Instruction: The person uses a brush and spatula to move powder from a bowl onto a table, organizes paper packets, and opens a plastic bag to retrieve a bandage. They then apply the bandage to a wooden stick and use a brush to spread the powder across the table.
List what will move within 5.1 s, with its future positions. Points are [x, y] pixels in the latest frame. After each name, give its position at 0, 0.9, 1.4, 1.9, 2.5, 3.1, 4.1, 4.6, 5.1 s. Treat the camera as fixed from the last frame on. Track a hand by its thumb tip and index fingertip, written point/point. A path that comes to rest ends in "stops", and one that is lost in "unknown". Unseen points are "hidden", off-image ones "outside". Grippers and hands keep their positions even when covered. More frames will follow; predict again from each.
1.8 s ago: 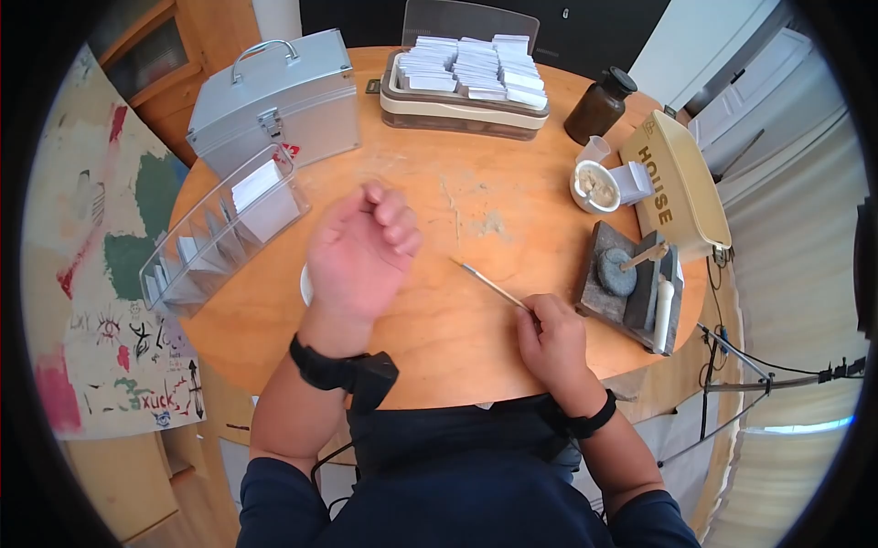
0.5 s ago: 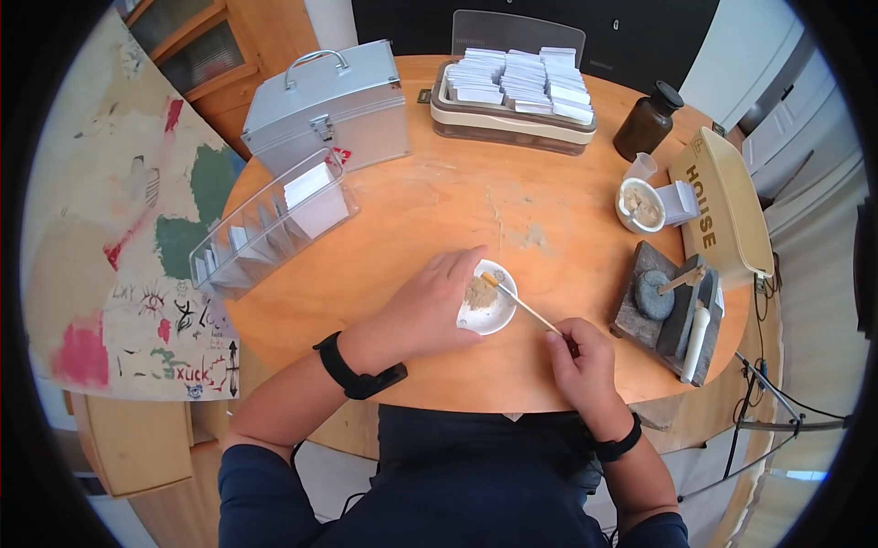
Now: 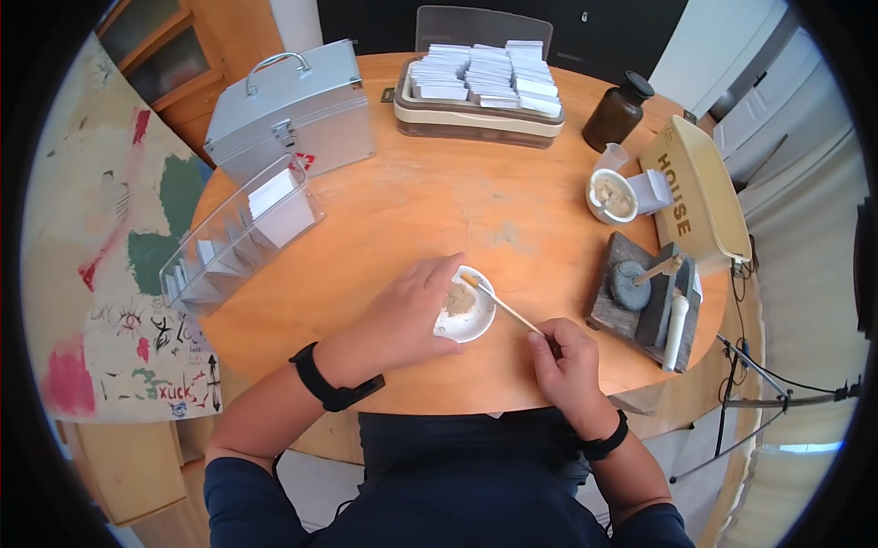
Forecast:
wooden-handled brush: [503, 306] [580, 136] [551, 163] [546, 157] [553, 159] [551, 158] [566, 160] [557, 178] [566, 162]
left hand: [459, 345]/[462, 257] [332, 188]/[348, 193] [326, 188]/[333, 203] [322, 187]/[337, 200] [314, 185]/[343, 189] stops
right hand: [534, 337]/[538, 338] [595, 139]/[597, 140] [573, 170]/[572, 169] [564, 165]/[566, 169] [568, 163]/[570, 167] [571, 165]/[573, 167] [585, 165]/[587, 170] [585, 172]/[586, 179] [586, 166]/[585, 170]

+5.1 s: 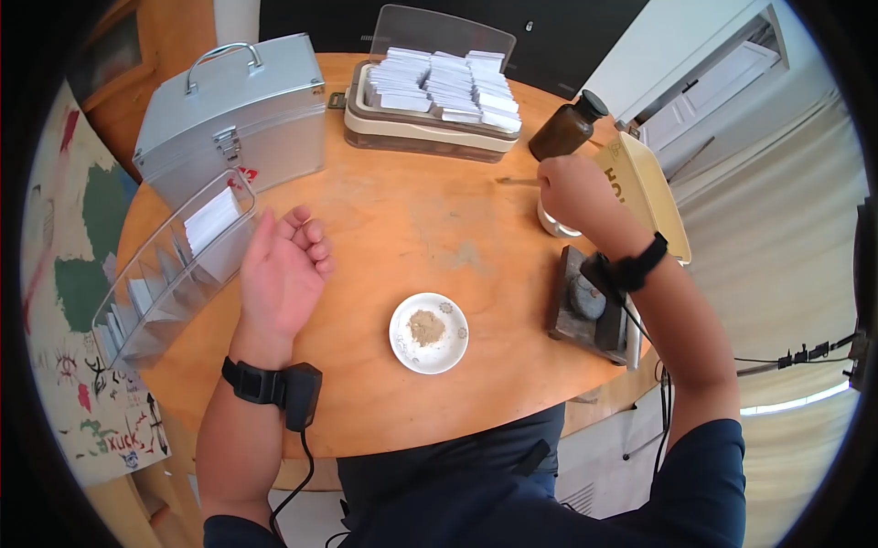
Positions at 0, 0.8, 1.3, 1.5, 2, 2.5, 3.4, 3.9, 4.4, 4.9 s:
wooden-handled brush: [530, 182] [541, 188] [548, 180] [533, 202] [527, 207] [533, 227] [515, 210] [489, 225] [501, 190] [472, 194]
right hand: [551, 187]/[547, 190] [562, 191]/[559, 194] [566, 182]/[562, 186] [559, 195]/[556, 199] [551, 208]/[553, 214] [551, 237]/[552, 239] [532, 222]/[530, 223] [521, 227]/[519, 227] [518, 211]/[516, 207] [498, 189]/[499, 194]

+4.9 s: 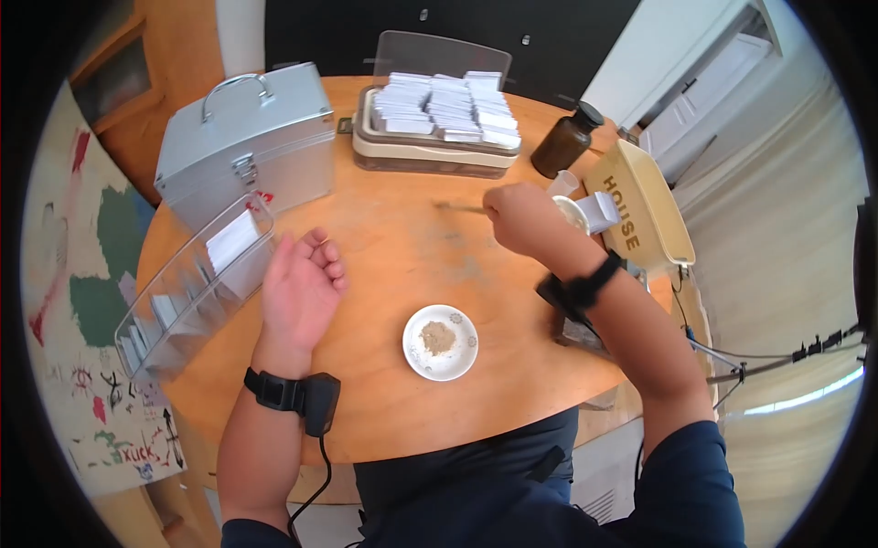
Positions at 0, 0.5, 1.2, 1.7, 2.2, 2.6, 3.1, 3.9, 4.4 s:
wooden-handled brush: [476, 210] [470, 209] [466, 216] [473, 240] [515, 264] [525, 252] [522, 271] [545, 244] [526, 255]
right hand: [501, 204]/[502, 208] [496, 209]/[497, 215] [487, 216]/[491, 222] [503, 243]/[503, 245] [530, 274]/[531, 277] [530, 264]/[530, 267] [531, 283]/[535, 291] [541, 257]/[544, 261] [535, 267]/[535, 263]

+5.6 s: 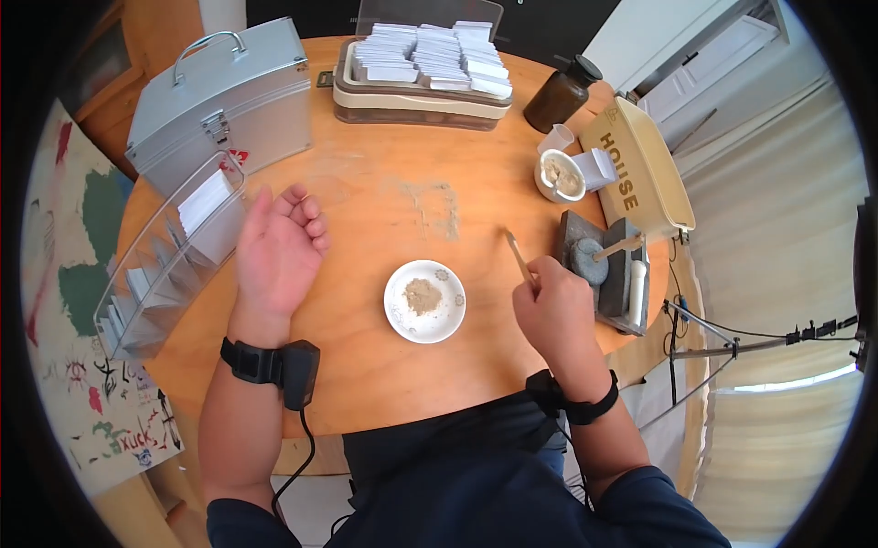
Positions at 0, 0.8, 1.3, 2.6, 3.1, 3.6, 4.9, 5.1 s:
wooden-handled brush: [524, 269] [504, 239] [497, 212] [476, 232] [477, 230] [488, 208] [486, 226] [482, 234]
right hand: [522, 283]/[525, 278] [516, 253]/[517, 246] [511, 227]/[511, 221] [504, 246]/[497, 236] [501, 246]/[496, 235] [507, 224]/[503, 216] [509, 240]/[502, 231] [513, 243]/[505, 234]

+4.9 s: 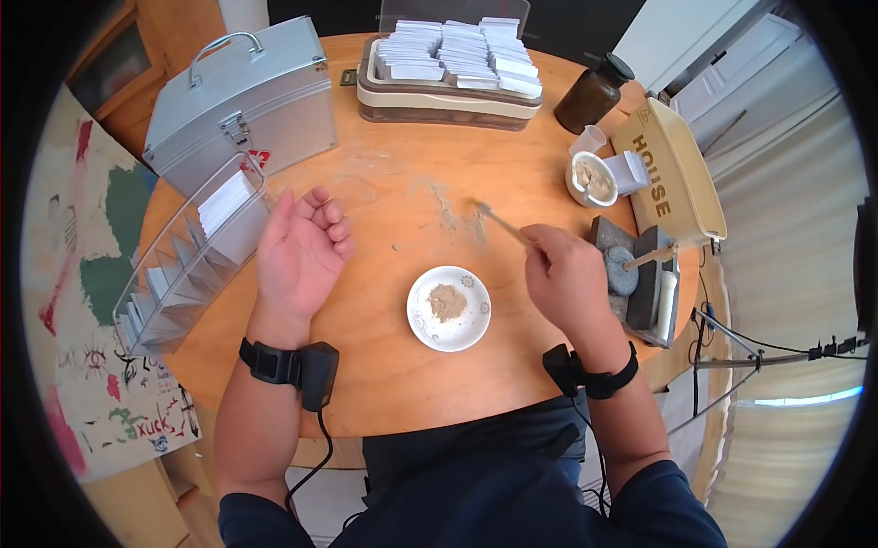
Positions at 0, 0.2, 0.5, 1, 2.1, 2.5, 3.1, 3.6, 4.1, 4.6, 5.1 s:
wooden-handled brush: [514, 233] [510, 240] [522, 242] [545, 247] [529, 282] [492, 312] [474, 309] [470, 323] [516, 287] [498, 306] [498, 306]
small white dish of powder: [449, 308] [449, 308] [449, 308] [449, 308] [352, 310] [374, 319] [420, 291] [391, 314] [379, 324] stops
right hand: [537, 248]/[530, 238] [541, 251]/[534, 241] [549, 254]/[544, 246] [564, 270]/[563, 259] [563, 317]/[564, 301] [537, 343]/[536, 331] [530, 339]/[532, 331] [523, 355]/[525, 346] [550, 331]/[553, 321] [578, 339]/[592, 311] [552, 71]/[560, 80]

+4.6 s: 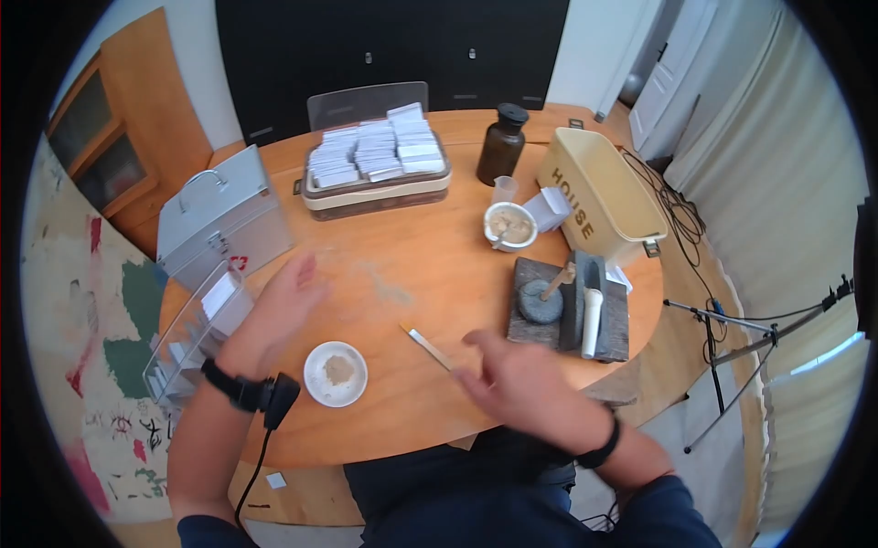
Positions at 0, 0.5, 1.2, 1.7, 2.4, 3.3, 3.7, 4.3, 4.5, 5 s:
lidded tray of paper packets: [375, 169] [375, 169] [374, 168] [377, 142] [471, 53] [659, 149] [640, 166] [635, 170] stops
left hand: [329, 284]/[320, 257] [309, 198]/[311, 197] [317, 183]/[314, 182] [308, 153]/[305, 156] [359, 29]/[358, 50] [628, 125]/[607, 128] [613, 158]/[591, 153] [592, 179]/[570, 183] [532, 211]/[523, 214] [288, 311]/[297, 299]
right hand: [464, 365]/[478, 341] [452, 141]/[463, 145] [434, 162]/[442, 170] [441, 130]/[456, 143] [567, 37]/[567, 65] [711, 154]/[704, 172] [692, 175]/[688, 188] [685, 179]/[676, 188] [691, 178]/[679, 188] [705, 166]/[698, 160]

